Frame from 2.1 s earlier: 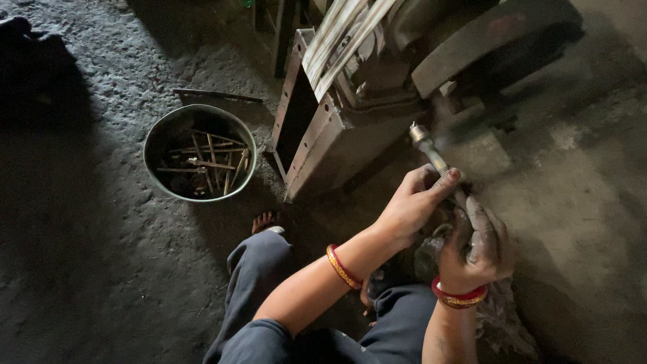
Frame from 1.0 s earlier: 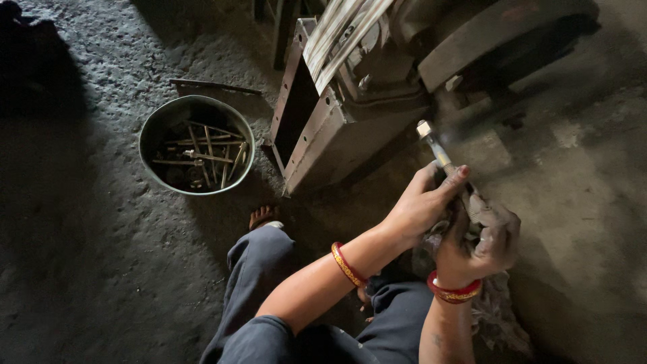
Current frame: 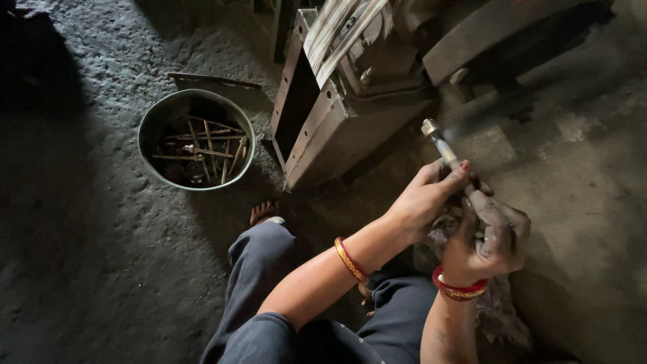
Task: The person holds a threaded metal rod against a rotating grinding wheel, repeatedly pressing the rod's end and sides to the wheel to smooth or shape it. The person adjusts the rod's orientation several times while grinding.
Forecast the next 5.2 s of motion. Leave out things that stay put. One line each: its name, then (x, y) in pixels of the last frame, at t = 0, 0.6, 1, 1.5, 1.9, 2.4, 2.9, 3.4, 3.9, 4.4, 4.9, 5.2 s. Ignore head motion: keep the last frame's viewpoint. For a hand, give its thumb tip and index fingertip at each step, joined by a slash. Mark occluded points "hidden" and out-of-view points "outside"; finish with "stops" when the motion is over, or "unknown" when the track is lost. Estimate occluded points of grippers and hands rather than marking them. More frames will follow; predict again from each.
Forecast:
threaded brass-colored metal rod: (460, 173) (456, 178) (454, 167) (455, 169) (455, 167) (456, 168) (448, 178) (456, 184) (463, 184) (460, 184) (470, 191) (464, 187)
left hand: (466, 162)/(475, 175) (461, 162)/(464, 176) (462, 165)/(471, 172) (462, 164)/(473, 173) (461, 166)/(472, 180) (464, 159)/(480, 179) (457, 186)/(462, 191) (406, 149)/(414, 142) (413, 141)/(420, 138) (412, 134)/(417, 131) (423, 149)/(429, 143) (416, 144)/(424, 134)
right hand: (473, 196)/(479, 197) (464, 189)/(475, 189) (473, 194)/(480, 195) (466, 192)/(477, 195) (466, 193)/(475, 193) (467, 188)/(475, 196) (471, 194)/(482, 206) (482, 200)/(493, 207) (480, 205)/(492, 208) (479, 203)/(489, 205) (490, 211)/(506, 213) (477, 206)/(494, 210)

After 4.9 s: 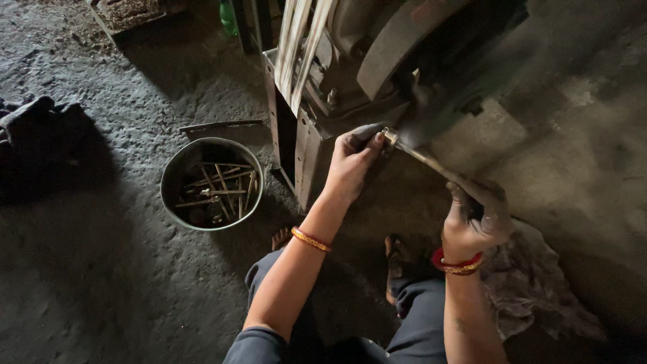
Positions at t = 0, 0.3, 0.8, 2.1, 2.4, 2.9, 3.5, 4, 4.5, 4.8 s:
threaded brass-colored metal rod: (434, 165) (428, 162) (428, 164) (432, 176) (432, 173) (432, 170) (418, 154) (428, 165) (420, 155) (432, 164)
left hand: (383, 136)/(389, 129) (374, 132)/(380, 122) (375, 133)/(382, 125) (381, 137)/(392, 136) (384, 130)/(395, 129) (385, 127)/(395, 126) (369, 117)/(379, 110) (380, 126)/(389, 127) (373, 121)/(382, 114) (387, 127)/(396, 120)
right hand: (452, 179)/(469, 178) (442, 178)/(460, 178) (445, 180)/(461, 179) (451, 199)/(468, 186) (444, 193)/(463, 186) (444, 184)/(460, 180) (432, 170)/(449, 172) (443, 181)/(458, 177) (437, 170)/(454, 174) (445, 182)/(463, 180)

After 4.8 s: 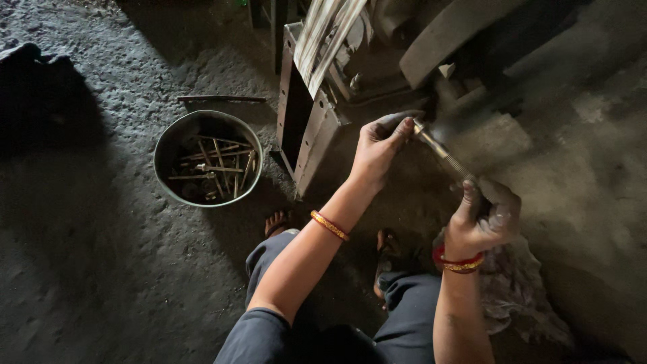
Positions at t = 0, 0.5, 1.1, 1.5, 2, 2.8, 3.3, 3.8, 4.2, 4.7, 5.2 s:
threaded brass-colored metal rod: (453, 163) (446, 161) (457, 166) (465, 167) (465, 171) (459, 172) (463, 168) (464, 168) (472, 163) (475, 160) (457, 156)
left hand: (411, 121)/(419, 115) (402, 113)/(409, 111) (412, 126)/(420, 120) (417, 131)/(427, 124) (417, 129)/(426, 125) (412, 133)/(420, 122) (420, 130)/(429, 123) (413, 131)/(423, 125) (418, 129)/(428, 130) (425, 119)/(433, 130) (409, 115)/(416, 108)
right hand: (467, 182)/(483, 182) (461, 175)/(473, 171) (474, 183)/(484, 183) (488, 182)/(490, 182) (482, 186)/(488, 189) (469, 194)/(488, 188) (481, 188)/(490, 186) (481, 180)/(499, 176) (491, 178)/(512, 173) (494, 176)/(512, 177) (470, 175)/(484, 174)

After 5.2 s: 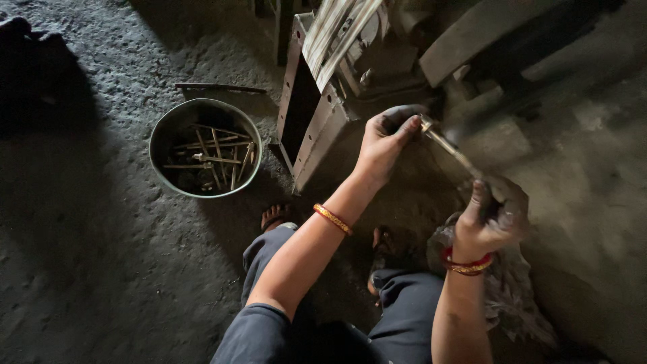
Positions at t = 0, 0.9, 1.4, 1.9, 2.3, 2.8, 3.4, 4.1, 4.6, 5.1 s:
threaded brass-colored metal rod: (464, 161) (467, 163) (473, 167) (476, 170) (474, 169) (463, 157) (469, 158) (468, 159) (462, 155) (470, 161)
left hand: (419, 117)/(425, 112) (420, 125)/(429, 120) (427, 127)/(435, 126) (432, 126)/(439, 129) (431, 125)/(436, 129) (419, 114)/(427, 114) (426, 116)/(430, 118) (421, 117)/(426, 111) (417, 124)/(427, 106) (424, 115)/(425, 123)
right hand: (478, 180)/(490, 180) (499, 187)/(497, 179) (492, 189)/(505, 180) (502, 194)/(513, 186) (498, 195)/(509, 186) (482, 172)/(493, 170) (493, 173)/(503, 168) (480, 176)/(491, 175) (479, 170)/(486, 169) (490, 172)/(502, 170)

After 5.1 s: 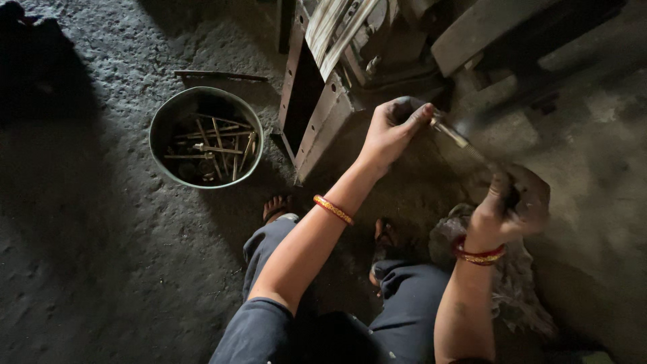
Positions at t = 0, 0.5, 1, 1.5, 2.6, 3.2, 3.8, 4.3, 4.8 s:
threaded brass-colored metal rod: (477, 155) (481, 156) (479, 159) (481, 156) (491, 154) (496, 161) stops
left hand: (430, 108)/(432, 116) (434, 114)/(442, 112) (433, 120)/(443, 115) (434, 113)/(441, 112) (437, 114)/(440, 121) (441, 115)/(441, 131) (447, 117)/(449, 133) (447, 115)/(447, 135) (447, 110)/(448, 133)
right hand: (498, 166)/(510, 164) (504, 183)/(516, 173) (498, 188)/(509, 179) (505, 178)/(521, 168) (529, 167)/(531, 161) (533, 178)/(538, 172) (535, 187)/(542, 177) (528, 186)/(541, 175) (531, 183)/(538, 180)

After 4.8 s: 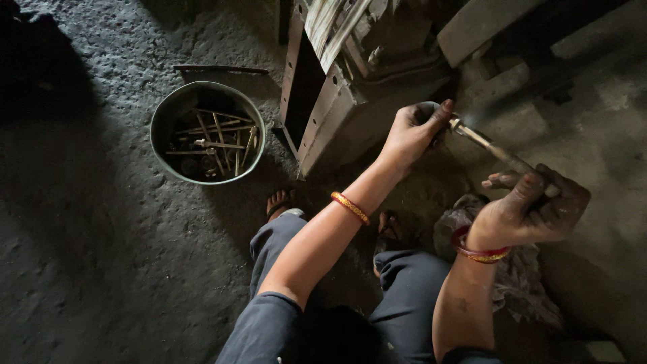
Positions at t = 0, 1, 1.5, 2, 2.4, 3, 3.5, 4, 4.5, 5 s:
threaded brass-colored metal rod: (503, 156) (503, 156) (490, 147) (480, 143) (475, 138) (480, 137) (472, 130) (461, 126) (466, 130) (457, 126)
left hand: (449, 103)/(450, 126) (446, 102)/(448, 123) (437, 101)/(440, 110) (435, 99)/(438, 101) (433, 100)/(439, 85) (434, 99)/(441, 87) (429, 99)/(432, 78) (416, 102)/(424, 77) (418, 105)/(425, 77) (414, 87)/(420, 70)
right hand: (537, 178)/(543, 175) (539, 178)/(545, 170) (522, 164)/(532, 154) (508, 166)/(517, 164) (494, 159)/(512, 157) (510, 151)/(521, 155) (494, 154)/(510, 155) (491, 150)/(508, 158) (493, 154)/(514, 157) (481, 152)/(511, 161)

